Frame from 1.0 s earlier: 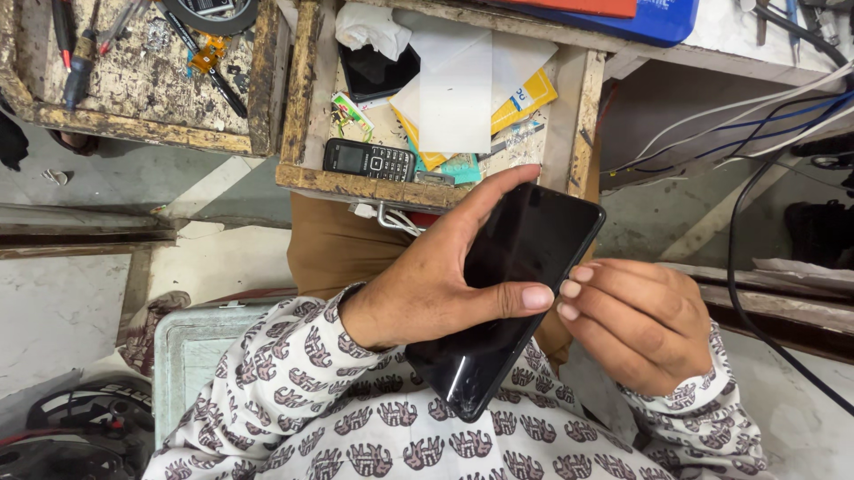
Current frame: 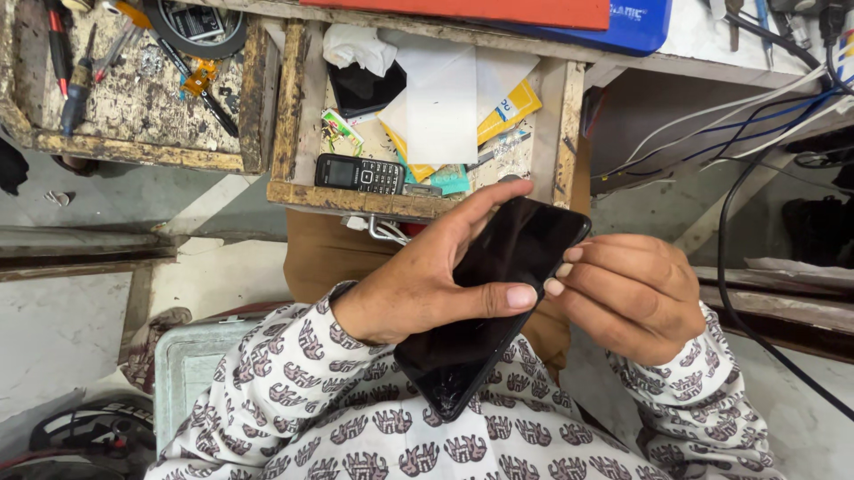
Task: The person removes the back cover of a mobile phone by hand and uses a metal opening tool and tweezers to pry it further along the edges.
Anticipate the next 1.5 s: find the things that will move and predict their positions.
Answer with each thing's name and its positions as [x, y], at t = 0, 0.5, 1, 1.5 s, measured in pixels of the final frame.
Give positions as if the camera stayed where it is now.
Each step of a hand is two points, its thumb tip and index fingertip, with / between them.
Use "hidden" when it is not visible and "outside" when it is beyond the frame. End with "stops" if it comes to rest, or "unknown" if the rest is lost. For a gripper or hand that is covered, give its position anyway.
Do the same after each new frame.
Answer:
right hand: [541, 280]/[558, 286] [550, 271]/[561, 281] [545, 284]/[556, 287] [517, 299]/[534, 297]

